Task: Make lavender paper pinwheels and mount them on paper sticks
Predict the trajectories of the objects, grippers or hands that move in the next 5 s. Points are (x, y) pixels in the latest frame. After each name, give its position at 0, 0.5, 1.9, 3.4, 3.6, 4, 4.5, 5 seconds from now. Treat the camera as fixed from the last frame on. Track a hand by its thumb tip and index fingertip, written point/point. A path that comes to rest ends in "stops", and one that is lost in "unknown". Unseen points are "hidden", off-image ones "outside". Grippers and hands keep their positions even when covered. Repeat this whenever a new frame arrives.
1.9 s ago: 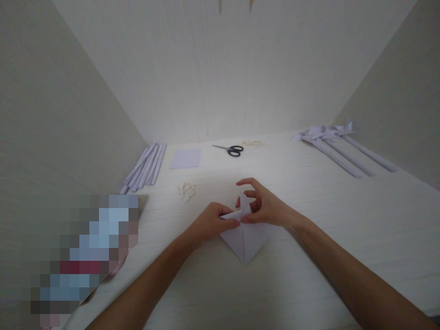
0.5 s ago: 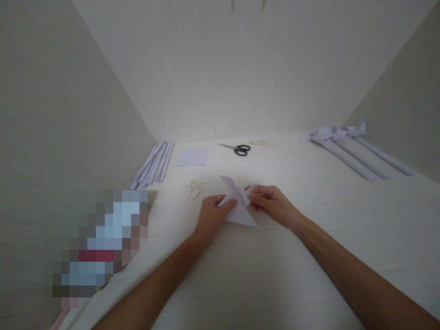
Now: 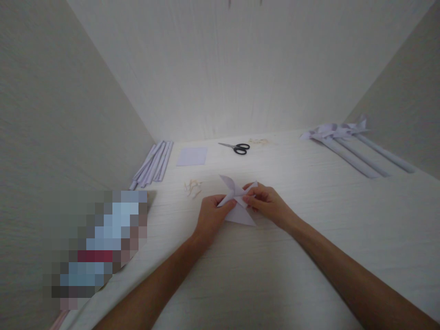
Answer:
right hand: (243, 198)/(245, 204) (241, 200)/(243, 205) (245, 198)/(253, 171) (258, 207)/(254, 202) (252, 209)/(250, 206) (247, 200)/(250, 207) (242, 202)/(248, 205) (242, 201)/(248, 205)

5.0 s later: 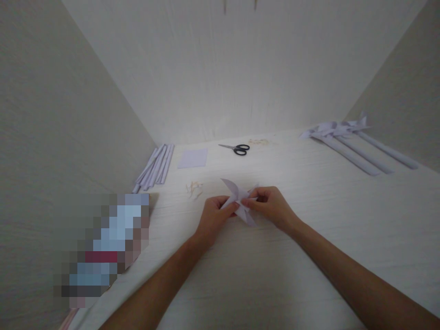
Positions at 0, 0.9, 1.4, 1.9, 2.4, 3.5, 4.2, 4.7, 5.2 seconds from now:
lavender paper pinwheel: (239, 200) (240, 199) (247, 204) (246, 241) (251, 245) (243, 228) (224, 185) (227, 187) (227, 187)
short wooden toothpick piece: hidden hidden hidden hidden hidden (209, 178) (252, 169) (233, 192) (233, 193)
left hand: (240, 203)/(244, 202) (240, 203)/(243, 203) (241, 207)/(245, 207) (233, 241)/(251, 235) (242, 246)/(254, 234) (233, 227)/(247, 223) (223, 189)/(226, 188) (226, 192)/(229, 191) (227, 193)/(230, 193)
right hand: (242, 201)/(249, 205) (242, 200)/(249, 204) (269, 183)/(268, 184) (230, 190)/(235, 192) (197, 188)/(199, 188) (209, 180)/(208, 181) (255, 163)/(255, 164) (237, 193)/(238, 198) (235, 192)/(239, 197)

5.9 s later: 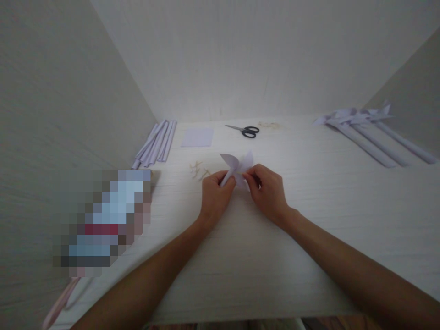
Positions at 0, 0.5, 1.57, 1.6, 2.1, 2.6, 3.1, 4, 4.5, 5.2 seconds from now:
left hand: (234, 177)/(241, 178) (233, 171)/(240, 177) (228, 167)/(233, 177) (228, 167)/(233, 177) (232, 171)/(234, 181) (232, 169)/(238, 175) (233, 170)/(238, 175) (230, 169)/(236, 178) (235, 170)/(240, 173) (237, 175)/(240, 180)

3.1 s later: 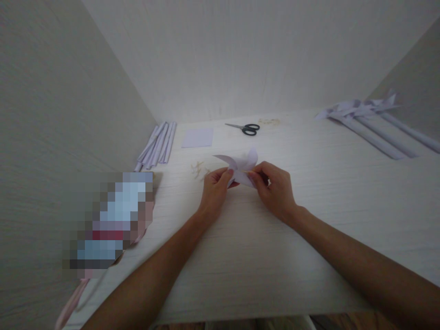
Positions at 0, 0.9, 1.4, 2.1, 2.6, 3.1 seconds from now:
left hand: (234, 168)/(240, 174) (231, 167)/(238, 177) (236, 169)/(242, 172) (238, 173)/(242, 178) (239, 176)/(241, 183) (238, 177)/(242, 181)

